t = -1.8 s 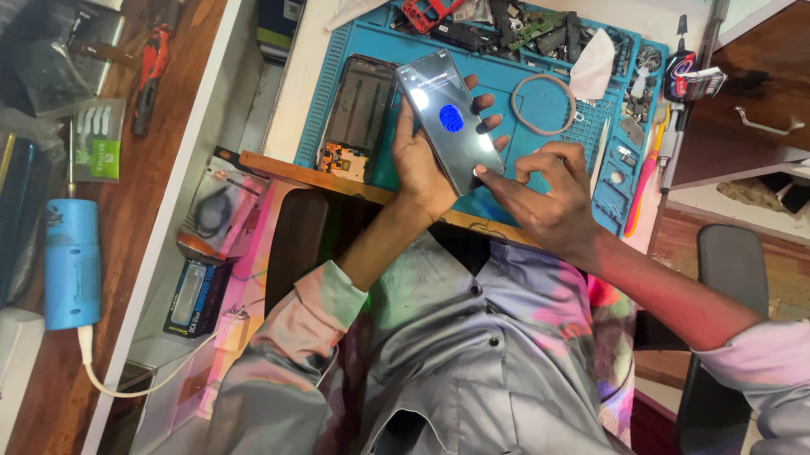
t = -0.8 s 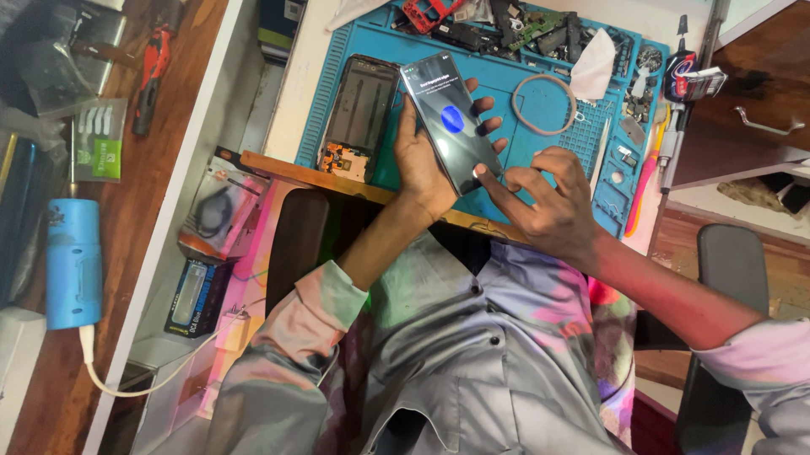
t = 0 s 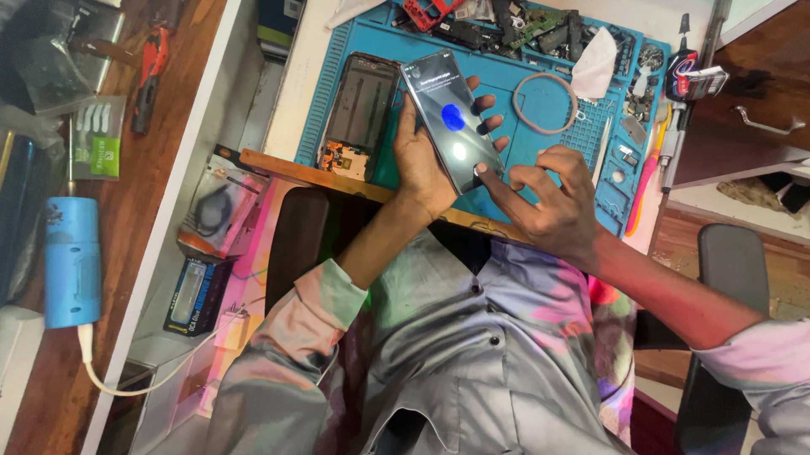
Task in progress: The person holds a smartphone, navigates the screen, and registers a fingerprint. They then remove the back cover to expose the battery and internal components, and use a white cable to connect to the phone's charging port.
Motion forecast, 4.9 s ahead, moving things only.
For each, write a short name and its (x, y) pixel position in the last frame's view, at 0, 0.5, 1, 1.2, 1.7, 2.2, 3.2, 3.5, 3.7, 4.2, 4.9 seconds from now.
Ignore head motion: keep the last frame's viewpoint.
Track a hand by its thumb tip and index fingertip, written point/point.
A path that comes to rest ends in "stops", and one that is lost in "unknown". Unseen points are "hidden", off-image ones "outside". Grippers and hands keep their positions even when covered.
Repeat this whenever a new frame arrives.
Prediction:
smartphone with exposed battery: (452, 120) (450, 120) (454, 117) (455, 119) (467, 121) (463, 118) (472, 118) (474, 119) (474, 118) (476, 122) (464, 117)
left hand: (402, 94)/(473, 80) (402, 92)/(475, 77) (403, 86)/(482, 71) (406, 84)/(487, 70) (422, 82)/(498, 71) (413, 81)/(485, 66) (422, 77)/(502, 67) (424, 79)/(501, 77) (425, 81)/(497, 72) (426, 83)/(501, 77) (414, 80)/(487, 66)
right hand: (497, 185)/(479, 172) (492, 182)/(485, 164) (494, 189)/(494, 166) (492, 195)/(498, 156) (488, 205)/(511, 109) (490, 192)/(507, 135) (485, 201)/(511, 110) (485, 200)/(512, 107) (485, 201)/(513, 108) (490, 204)/(514, 111) (494, 186)/(491, 150)

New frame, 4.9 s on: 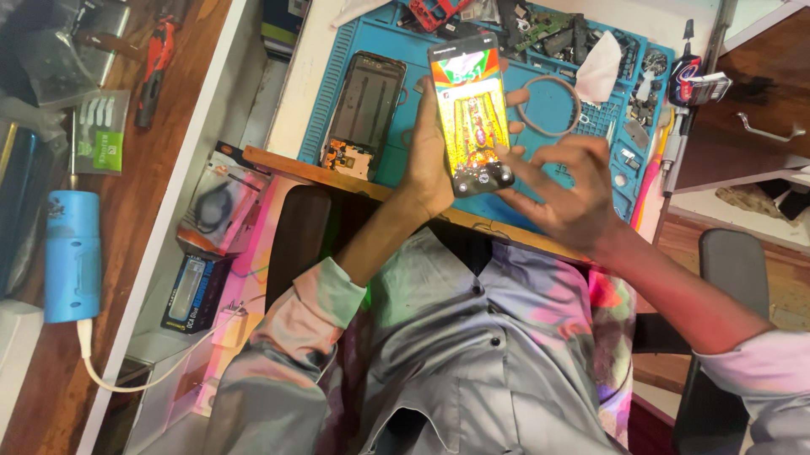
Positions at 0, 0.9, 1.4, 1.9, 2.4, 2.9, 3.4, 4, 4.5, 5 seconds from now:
left hand: (422, 78)/(497, 65) (417, 79)/(492, 65) (422, 77)/(492, 58) (435, 77)/(510, 68) (436, 76)/(511, 70) (438, 76)/(516, 70) (424, 76)/(492, 60) stops
right hand: (501, 187)/(500, 151) (504, 194)/(481, 180) (495, 192)/(528, 110) (496, 204)/(520, 116) (493, 203)/(522, 111) (497, 208)/(523, 113) (499, 190)/(525, 124) (505, 190)/(479, 180) (505, 192)/(481, 183) (496, 198)/(525, 107)

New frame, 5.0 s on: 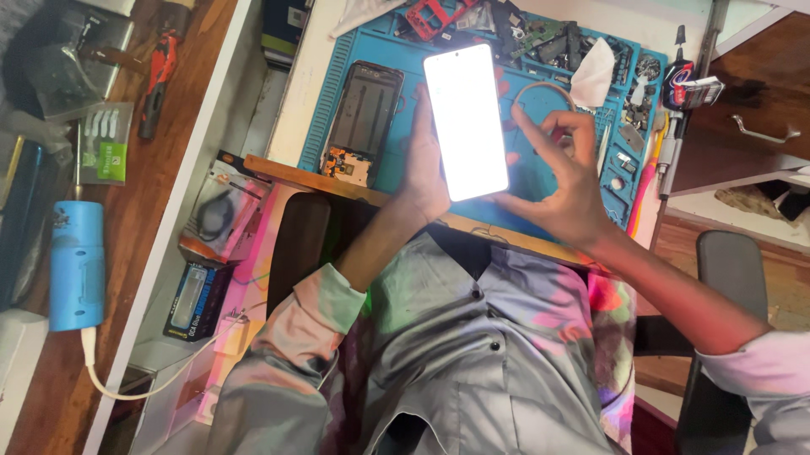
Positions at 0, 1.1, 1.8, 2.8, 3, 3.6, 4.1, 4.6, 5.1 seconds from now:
left hand: (417, 86)/(483, 68) (434, 88)/(501, 82) (419, 87)/(492, 72) (411, 89)/(484, 77) stops
right hand: (492, 201)/(518, 113) (492, 207)/(513, 116) (492, 197)/(513, 125) (498, 194)/(477, 191) (498, 193)/(473, 189) (495, 192)/(474, 183) stops

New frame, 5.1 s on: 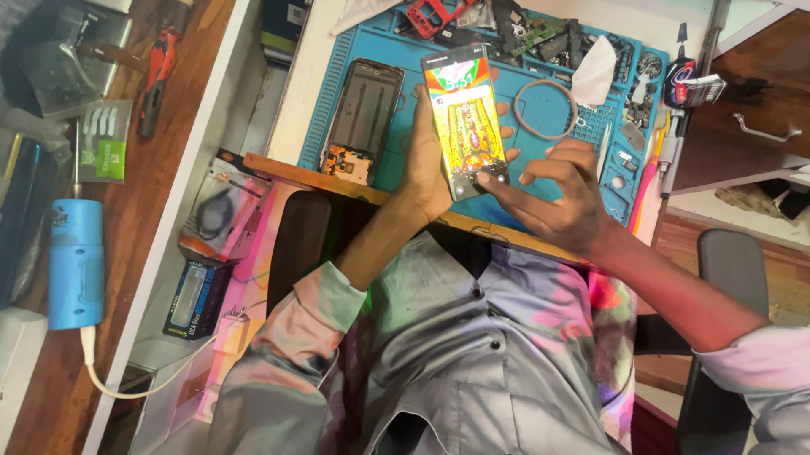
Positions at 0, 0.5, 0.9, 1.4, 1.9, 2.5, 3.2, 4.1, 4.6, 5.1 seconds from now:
smartphone with exposed battery: (464, 123) (464, 122) (464, 123) (466, 123) (467, 122) (464, 122) (463, 123) (465, 124) (494, 126) (474, 164)
left hand: (414, 84)/(487, 75) (415, 86)/(486, 78) (417, 86)/(487, 76) (415, 85)/(490, 78) (415, 86)/(490, 77) (414, 85)/(486, 75) (413, 89)/(485, 80) (415, 88)/(487, 78) (440, 85)/(514, 90) (490, 126)/(503, 95)
right hand: (495, 185)/(479, 182) (500, 189)/(479, 187) (498, 188)/(478, 184) (497, 187)/(477, 183) (499, 184)/(478, 182) (501, 181)/(479, 181) (500, 187)/(478, 186) (495, 199)/(493, 167) (519, 178)/(508, 151) (472, 242)/(492, 199)

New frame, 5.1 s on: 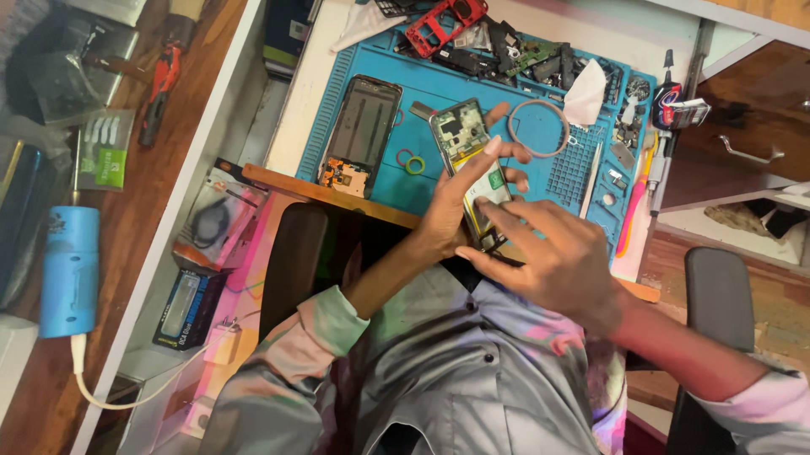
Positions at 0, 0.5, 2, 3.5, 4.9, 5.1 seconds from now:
smartphone with exposed battery: (473, 174) (507, 197) (511, 205) (460, 163) (476, 168) (483, 171)
left hand: (489, 138)/(502, 108) (484, 144)/(548, 123) (497, 154)/(552, 139) (412, 149)/(459, 89) (446, 144)/(476, 97) (452, 148)/(479, 89)
right hand: (470, 251)/(490, 208) (538, 180)/(566, 151) (547, 181)/(561, 119) (509, 213)/(508, 207) (480, 241)/(494, 174) (483, 239)/(497, 179)

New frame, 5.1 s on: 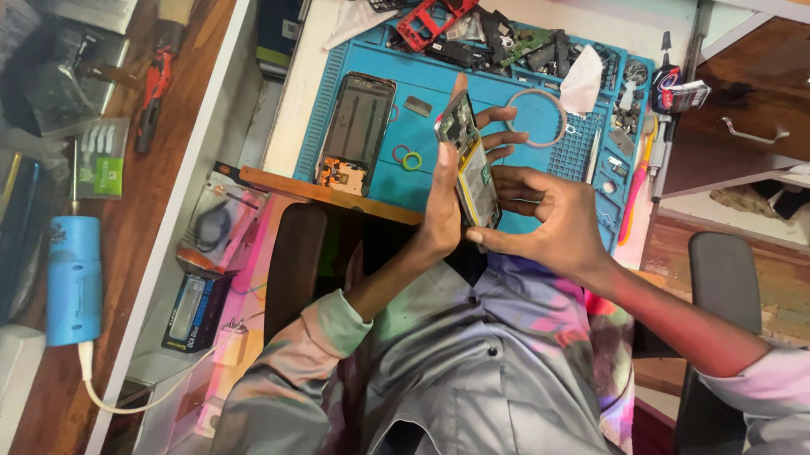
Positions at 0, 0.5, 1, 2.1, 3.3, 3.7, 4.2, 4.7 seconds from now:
smartphone with exposed battery: (471, 168) (472, 169) (484, 159) (506, 16) (497, 30) stops
copper-backed display panel: hidden hidden (447, 159) (452, 138) (466, 165) (481, 186) (487, 182) (479, 162)
left hand: (439, 146)/(465, 84) (414, 142)/(462, 80) (402, 127)/(457, 76) (386, 58)/(495, 39) (413, 96)/(508, 100) (441, 122)/(530, 143) (441, 115)/(533, 133) (426, 92)/(517, 83)
right hand: (476, 236)/(488, 175) (477, 236)/(488, 176) (484, 229)/(492, 169) (526, 59)/(536, 4) (526, 51)/(499, 60) (493, 140)/(479, 125) (498, 133)/(484, 76) (519, 124)/(515, 79)

